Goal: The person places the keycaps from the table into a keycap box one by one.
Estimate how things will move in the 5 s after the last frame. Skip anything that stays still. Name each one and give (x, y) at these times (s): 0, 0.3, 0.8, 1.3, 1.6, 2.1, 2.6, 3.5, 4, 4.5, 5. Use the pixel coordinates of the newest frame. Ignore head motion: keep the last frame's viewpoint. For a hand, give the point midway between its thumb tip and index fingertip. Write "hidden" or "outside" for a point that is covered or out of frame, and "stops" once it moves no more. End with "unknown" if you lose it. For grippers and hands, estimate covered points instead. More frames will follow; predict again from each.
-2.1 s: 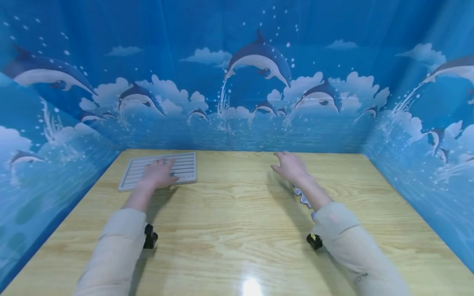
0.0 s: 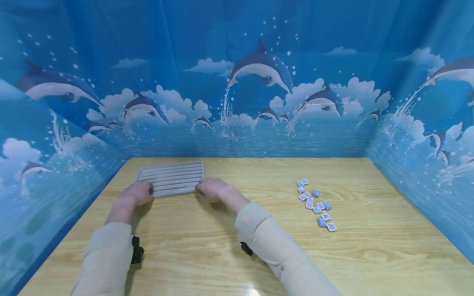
gray slotted keycap tray: (170, 179) (176, 180) (188, 180) (202, 180) (207, 180) (216, 181) (223, 181) (236, 184) (240, 185) (245, 187) (249, 189)
left hand: (151, 196) (156, 197) (169, 197) (180, 196) (184, 196) (192, 196) (200, 197) (210, 198) (214, 199) (220, 201) (225, 205)
right hand: (198, 191) (203, 194) (217, 194) (232, 192) (238, 192) (248, 192) (256, 195) (265, 201) (269, 202) (275, 204) (281, 208)

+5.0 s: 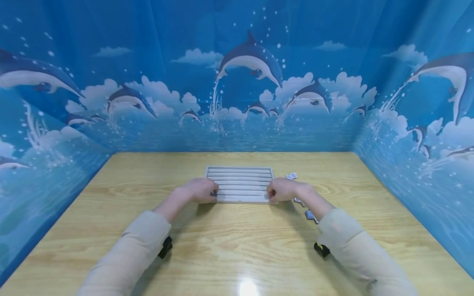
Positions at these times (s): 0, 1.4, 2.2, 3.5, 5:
gray slotted keycap tray: (239, 184) (244, 191) stops
white and blue keycap: (294, 175) (294, 175) hidden hidden (280, 167)
left hand: (215, 200) (226, 203) stops
right hand: (270, 203) (280, 209) (278, 197) (291, 179) (280, 169)

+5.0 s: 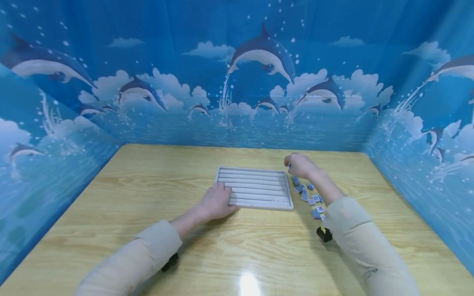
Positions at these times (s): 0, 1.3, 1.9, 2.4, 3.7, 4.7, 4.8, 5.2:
white and blue keycap: (289, 165) (256, 167) (250, 161) (243, 163) (229, 168) (221, 170) stops
right hand: (288, 167) (254, 167) (247, 161) (240, 163) (226, 169) (221, 170) stops

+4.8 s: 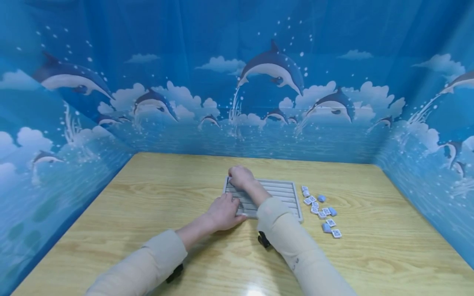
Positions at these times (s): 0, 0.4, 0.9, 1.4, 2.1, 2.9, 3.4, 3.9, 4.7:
white and blue keycap: (304, 188) (304, 188) (304, 188) (304, 188) hidden hidden hidden (306, 180) (301, 177)
right hand: (229, 178) (229, 178) (234, 178) (249, 178) (288, 178) (304, 188) (308, 186) (306, 181) (297, 178)

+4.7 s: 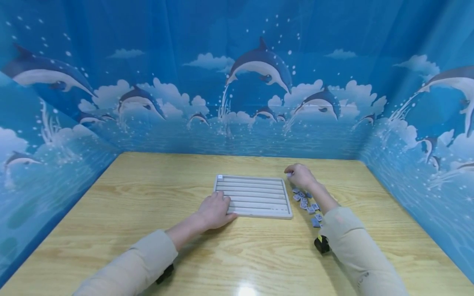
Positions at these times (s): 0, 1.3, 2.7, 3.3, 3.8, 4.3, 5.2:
white and blue keycap: (290, 174) (269, 176) (256, 177) (239, 178) (231, 179) (226, 178) (225, 177)
right hand: (287, 175) (266, 176) (252, 179) (236, 181) (229, 180) stops

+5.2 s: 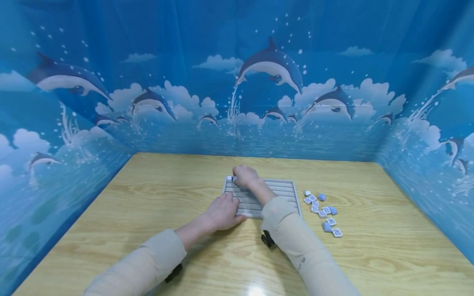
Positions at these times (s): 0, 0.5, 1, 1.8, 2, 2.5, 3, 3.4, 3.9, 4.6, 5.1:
white and blue keycap: (307, 193) (307, 193) (307, 193) (307, 193) (307, 193) (307, 193) (306, 188) (305, 184) (303, 180) (295, 172) (288, 174)
right hand: (234, 179) (234, 179) (235, 177) (265, 173) (279, 178) (305, 187) (304, 193) (306, 191) (302, 180) (292, 173) (286, 173)

